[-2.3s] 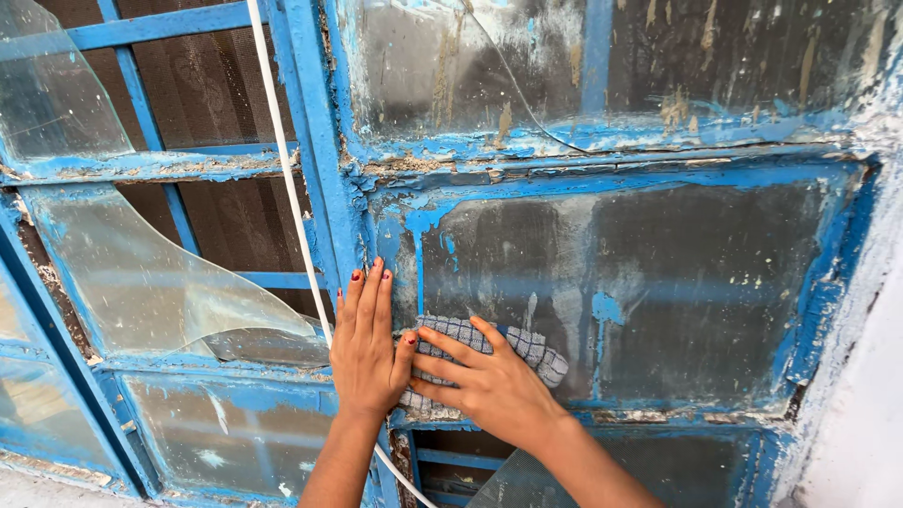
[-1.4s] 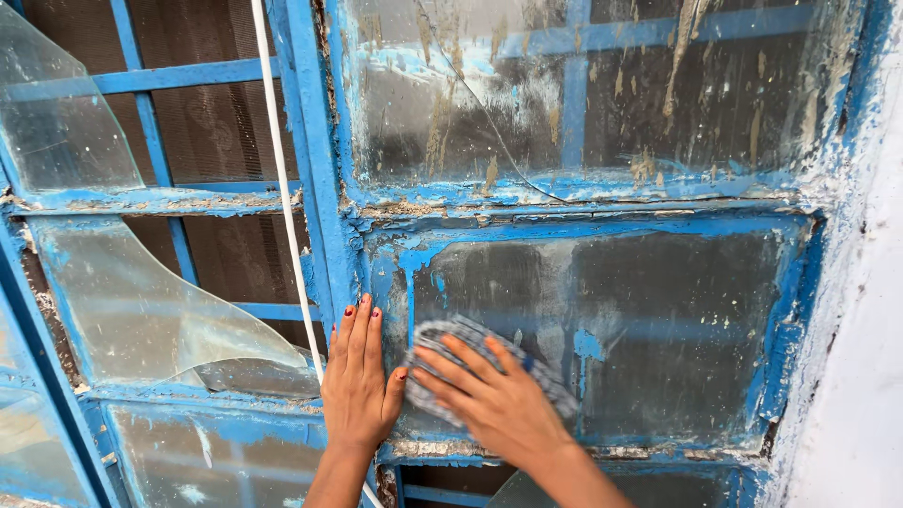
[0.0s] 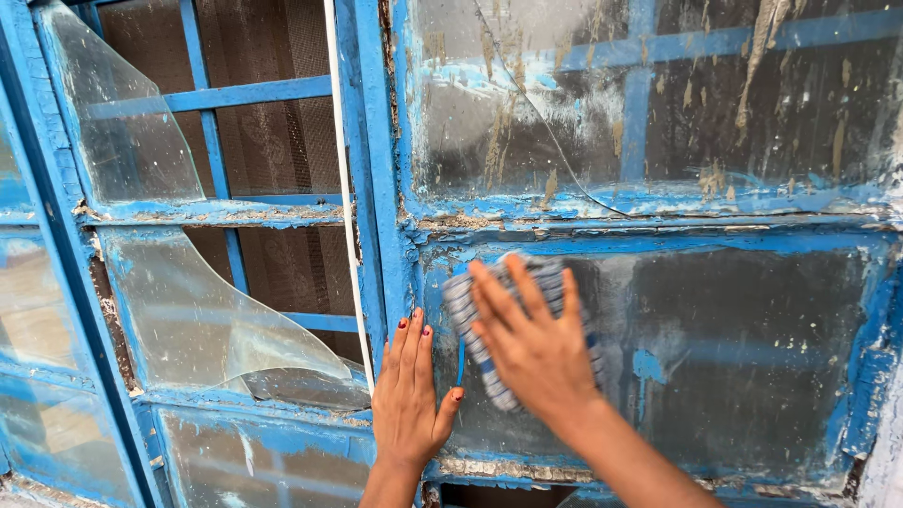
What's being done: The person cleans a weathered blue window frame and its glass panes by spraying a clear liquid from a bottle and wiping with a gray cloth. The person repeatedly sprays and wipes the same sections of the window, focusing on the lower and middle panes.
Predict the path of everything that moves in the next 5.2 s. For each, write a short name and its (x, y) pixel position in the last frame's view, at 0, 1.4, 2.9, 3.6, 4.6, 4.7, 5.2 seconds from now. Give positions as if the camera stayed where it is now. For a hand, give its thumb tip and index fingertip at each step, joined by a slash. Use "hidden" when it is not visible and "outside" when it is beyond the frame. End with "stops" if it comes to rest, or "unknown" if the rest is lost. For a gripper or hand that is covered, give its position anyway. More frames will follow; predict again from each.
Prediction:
gray checkered cloth: (519, 327) (760, 380) (750, 38) (861, 58) (510, 164) (601, 162) (682, 109)
left hand: (460, 386)/(423, 326) (458, 381)/(421, 327) outside (650, 12)/outside (462, 46)/outside (473, 66)/outside (503, 134)/(472, 44)
right hand: (476, 324)/(479, 284) (698, 413)/(710, 351) (708, 75)/(684, 18) (778, 105)/outside (503, 202)/(463, 163) (598, 201)/(560, 149) (641, 131)/(626, 80)

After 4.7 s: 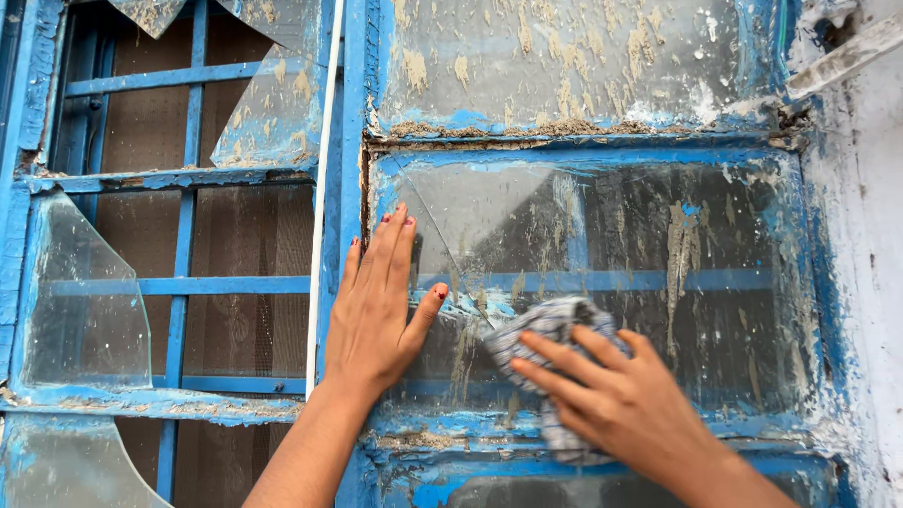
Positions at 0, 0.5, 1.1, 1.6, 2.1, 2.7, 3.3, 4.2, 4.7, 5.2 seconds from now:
gray checkered cloth: (562, 370) (626, 331) (724, 353) (618, 350) (698, 252) (765, 228) (725, 251) (587, 218) (470, 380) (777, 360)
left hand: (446, 288)/(409, 218) (471, 346)/(444, 267) (467, 362)/(445, 283) (472, 366)/(442, 285) (607, 282)/(589, 215) (608, 288)/(587, 222) (615, 288)/(582, 215) (457, 274)/(426, 197) (448, 309)/(407, 232) (474, 396)/(442, 316)
right hand: (561, 406)/(523, 358) (594, 345)/(576, 300) (703, 368)/(677, 316) (590, 372)/(566, 325) (667, 235)/(662, 189) (746, 185)/(767, 142) (697, 214)/(706, 169) (569, 173)/(570, 130) (472, 425)/(434, 383) (739, 374)/(751, 321)

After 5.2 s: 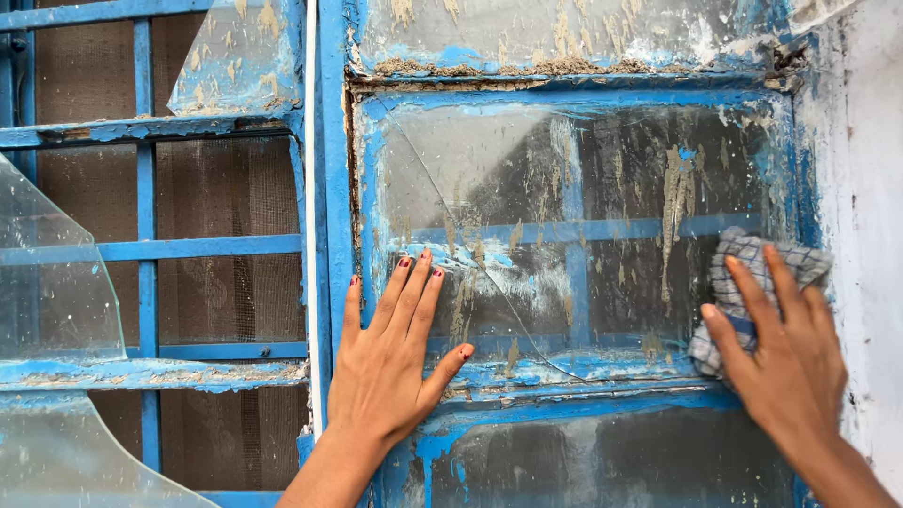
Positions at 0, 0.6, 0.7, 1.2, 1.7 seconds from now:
gray checkered cloth: (756, 299) (623, 410) (620, 415) (696, 484) (677, 450)
left hand: (469, 344)/(434, 267) (569, 450)/(562, 384) (627, 491)/(627, 420) (699, 482)/(677, 437) (680, 475)/(673, 426)
right hand: (720, 314)/(734, 263) (611, 416)/(604, 359) (628, 455)/(610, 395) (771, 498)/(805, 463) (701, 489)/(698, 451)

